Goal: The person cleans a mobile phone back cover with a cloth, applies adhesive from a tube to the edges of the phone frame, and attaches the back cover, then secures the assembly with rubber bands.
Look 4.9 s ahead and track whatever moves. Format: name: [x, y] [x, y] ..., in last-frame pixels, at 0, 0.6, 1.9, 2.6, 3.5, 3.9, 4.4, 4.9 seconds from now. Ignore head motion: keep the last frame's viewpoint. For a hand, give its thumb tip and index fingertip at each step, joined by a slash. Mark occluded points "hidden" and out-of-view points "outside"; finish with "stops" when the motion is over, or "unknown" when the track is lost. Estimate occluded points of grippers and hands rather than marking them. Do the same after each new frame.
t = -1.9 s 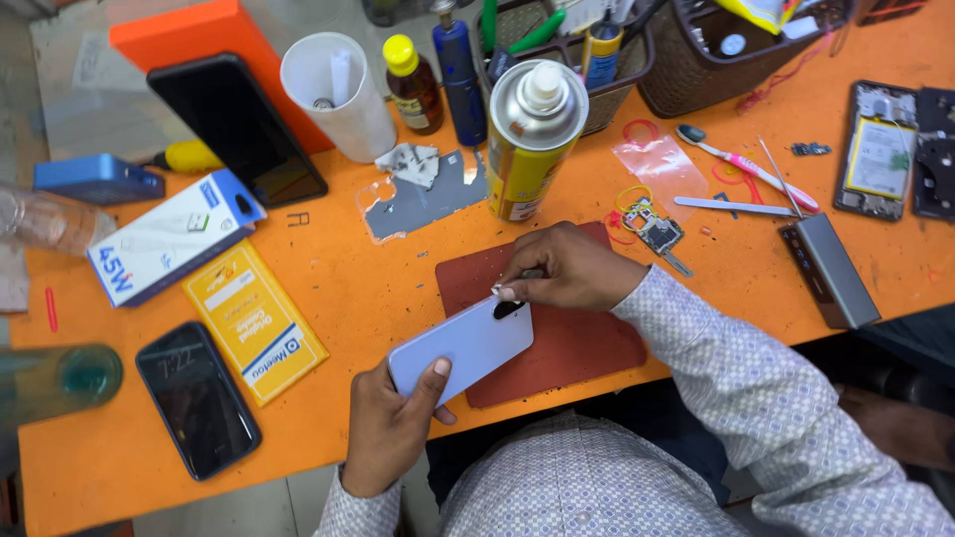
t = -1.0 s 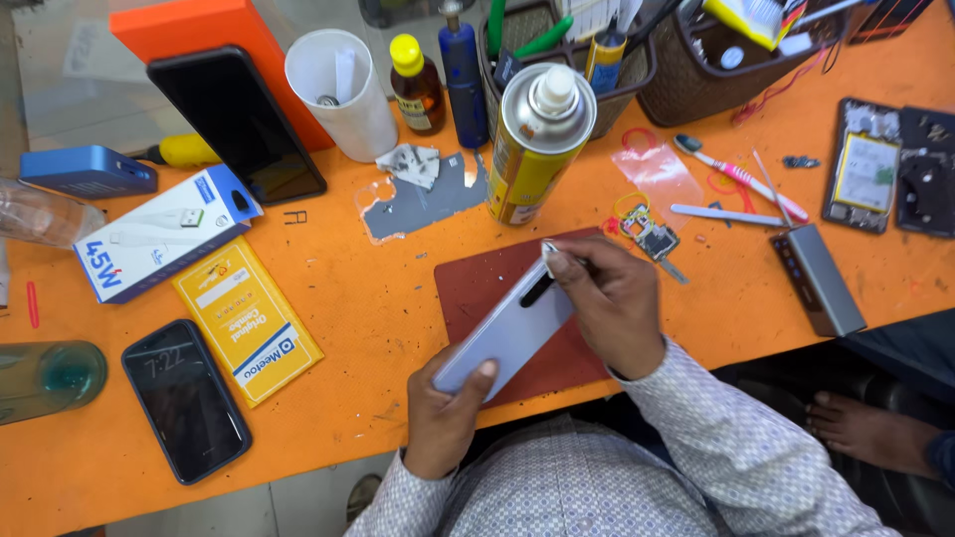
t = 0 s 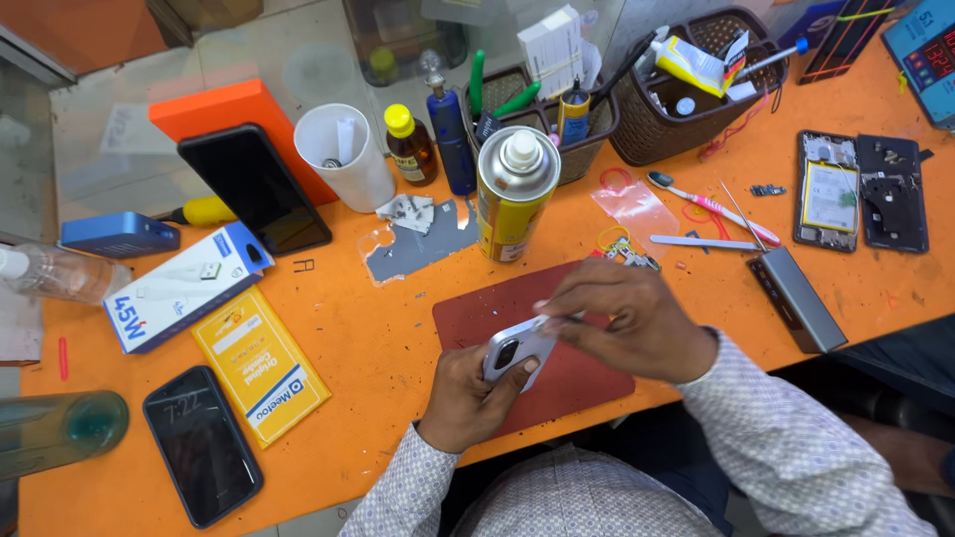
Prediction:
light blue smartphone: [519, 351] [503, 343] [453, 333] [530, 412] [519, 380] stops
small white cleaning cloth: [543, 318] [534, 287] [518, 355] [625, 370] [532, 338] hidden hidden hidden
left hand: [533, 364]/[526, 359] [520, 345]/[510, 359] [438, 319]/[444, 314] [474, 362]/[551, 354] [442, 385]/[501, 359] [447, 387]/[505, 365] [440, 385]/[505, 357] [434, 387]/[509, 359]
right hand: [552, 329]/[547, 311] [533, 300]/[535, 285] [518, 353]/[523, 356] [639, 361]/[632, 352] [535, 410]/[538, 343] [515, 458]/[509, 373] [505, 441]/[505, 351] [518, 501]/[499, 401]

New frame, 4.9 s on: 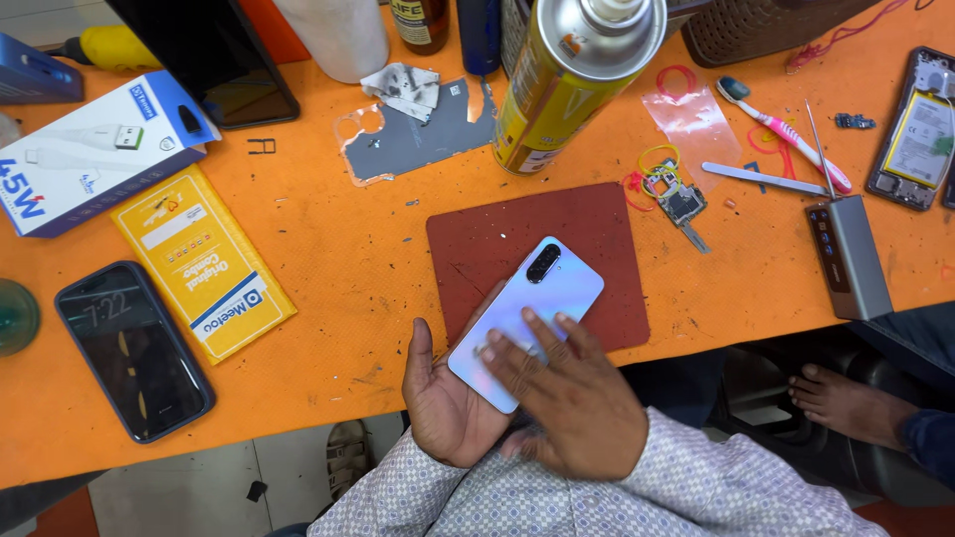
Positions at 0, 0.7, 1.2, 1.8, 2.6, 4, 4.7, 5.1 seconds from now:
small white cleaning cloth: hidden hidden [445, 361] hidden hidden [470, 356] [488, 393] [566, 263]
left hand: [414, 326]/[506, 299] [423, 317]/[509, 289] [402, 323]/[497, 282] [420, 322]/[499, 285] [453, 331]/[500, 286] [448, 320]/[506, 283] [450, 321]/[505, 282] [457, 329]/[503, 278]
right hand: [504, 457]/[491, 349] [513, 416]/[514, 319] [472, 472]/[449, 365] [518, 454]/[494, 364] [536, 410]/[516, 384] [499, 372]/[471, 347] [524, 407]/[487, 378] [596, 286]/[568, 259]

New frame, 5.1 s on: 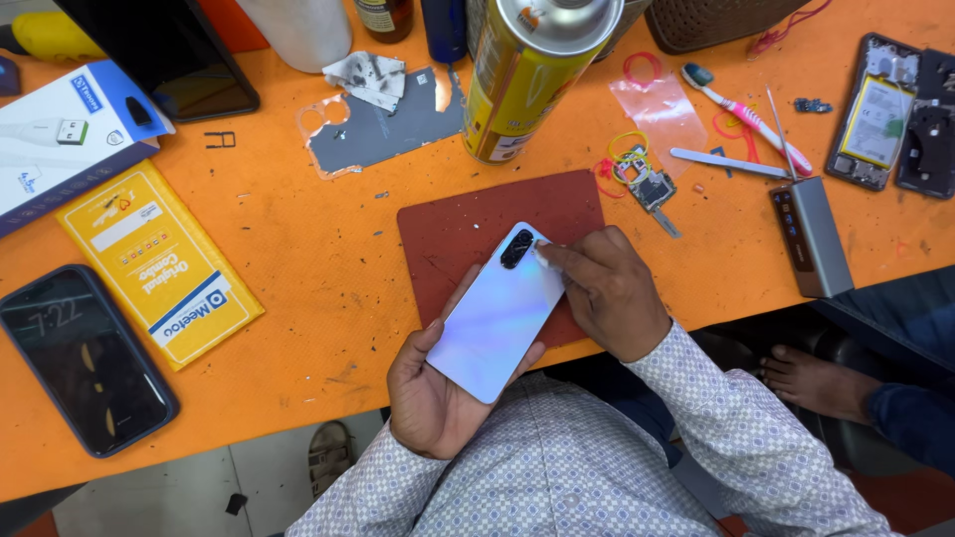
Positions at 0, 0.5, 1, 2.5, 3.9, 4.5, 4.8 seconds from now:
light blue smartphone: [497, 313] [502, 309] [505, 311] [506, 299] stops
small white cleaning cloth: [542, 252] [505, 342] [580, 304] [554, 229] [567, 256] [552, 292] [573, 285]
left hand: [434, 320]/[480, 268] [432, 324]/[483, 277] [460, 325]/[500, 273] [421, 309]/[474, 280] [424, 311]/[469, 276] stops
right hand: [572, 274]/[544, 248] [535, 361]/[507, 334] [594, 311]/[581, 294] [575, 255]/[552, 218] [588, 285]/[566, 251] [580, 321]/[557, 291] [593, 316]/[574, 282]

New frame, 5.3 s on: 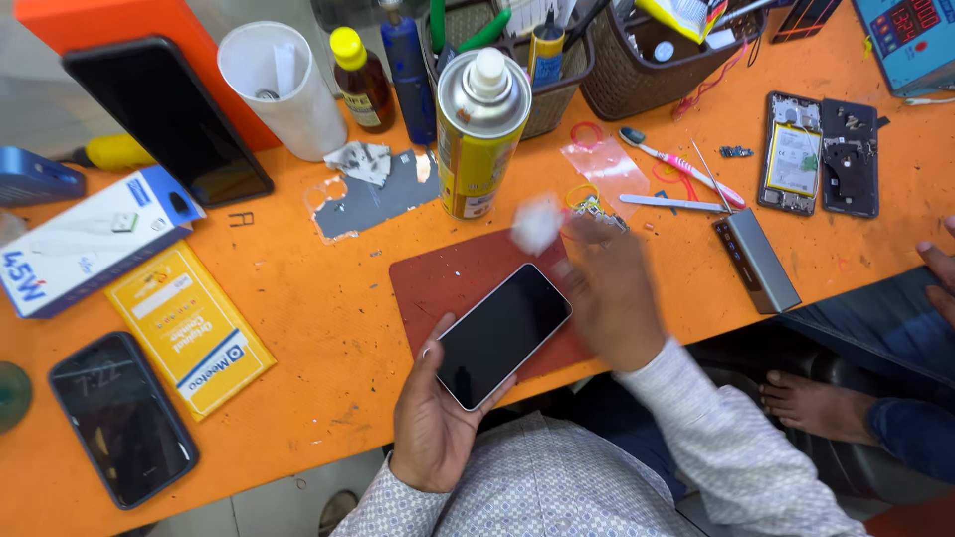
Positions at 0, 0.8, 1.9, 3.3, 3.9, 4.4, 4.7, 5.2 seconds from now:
light blue smartphone: [500, 337] [522, 411] [506, 377] [490, 365] [490, 360] [318, 262] [354, 264] [342, 272]
small white cleaning cloth: [536, 225] [560, 134] stops
yellow rubber band: [582, 197] [582, 197] [569, 195] [551, 343] [517, 312] [417, 295] [446, 282] [423, 310]
left hand: [427, 348]/[453, 321] [464, 350]/[564, 391] [441, 329]/[548, 343] [478, 337]/[539, 328] [502, 347]/[501, 338] [278, 235]/[287, 218] [319, 235]/[315, 216] [308, 246]/[311, 229]
right hand: [562, 267]/[568, 230] [551, 346]/[522, 327] [571, 208]/[576, 197] [596, 315]/[579, 338] [504, 356]/[498, 285] [549, 389]/[539, 379] [512, 359]/[509, 345] [569, 409]/[552, 325]

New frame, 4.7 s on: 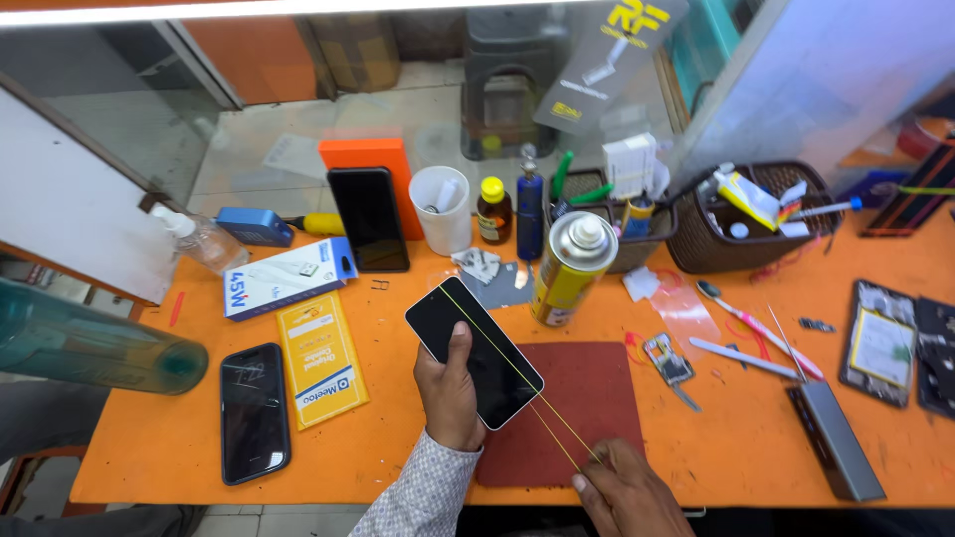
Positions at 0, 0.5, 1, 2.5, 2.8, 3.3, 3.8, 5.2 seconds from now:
light blue smartphone: [475, 352] [460, 357] [541, 430] [538, 413] [592, 456] [587, 504] [584, 488] [447, 362]
yellow rubber band: [534, 392] [514, 407] [565, 430] [555, 400] [588, 434] [571, 486] [565, 477] [434, 371]
red rubber band: [636, 348] [636, 348] [636, 348] [636, 348] [636, 348] [656, 345] [662, 347] [547, 475]
left hand: [458, 325]/[457, 312] [444, 333]/[447, 321] [556, 413]/[535, 381] [524, 390]/[505, 365] [532, 454]/[545, 423] [593, 493]/[597, 474] [593, 457]/[596, 456] [433, 333]/[447, 334]
right hand: [582, 484]/[582, 469] outside/[627, 456] [558, 446]/[561, 396] [605, 487]/[618, 458] [655, 421]/[653, 388] [661, 346]/[666, 335] [664, 358]/[667, 336] outside

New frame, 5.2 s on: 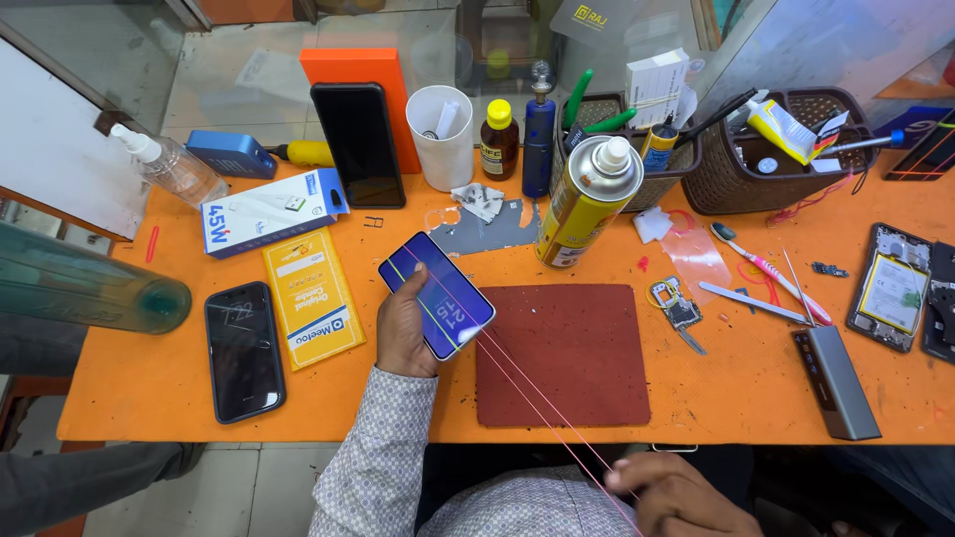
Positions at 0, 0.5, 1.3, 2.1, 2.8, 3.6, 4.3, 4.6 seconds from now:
light blue smartphone: [436, 295] [482, 327] [564, 434] [524, 377] [545, 438] [548, 428] [578, 409] [547, 439]
yellow rubber band: [422, 304] [470, 337] [547, 425] [539, 363] [563, 433] [568, 427] [580, 415] [559, 445]
red rubber band: [545, 410] [537, 377] [576, 440] [519, 393] [531, 433] [532, 424] [579, 406] [538, 437]
yellow rubber band: [662, 294] [662, 294] [662, 294] [662, 294] [659, 284] [612, 405] [651, 417] [592, 420]
left hand: [420, 264]/[435, 266] [482, 302]/[477, 297] [580, 403]/[585, 395] [498, 345]/[534, 302] [545, 403]/[595, 399] [532, 396]/[596, 395] [573, 450]/[582, 413] [572, 456]/[615, 429]
right hand: outside [550, 411]/[529, 366] [623, 332]/[614, 354] [588, 414]/[577, 402] [669, 268]/[670, 263] [628, 388]/[612, 392] [628, 454]/[629, 376] [627, 428]/[627, 419]

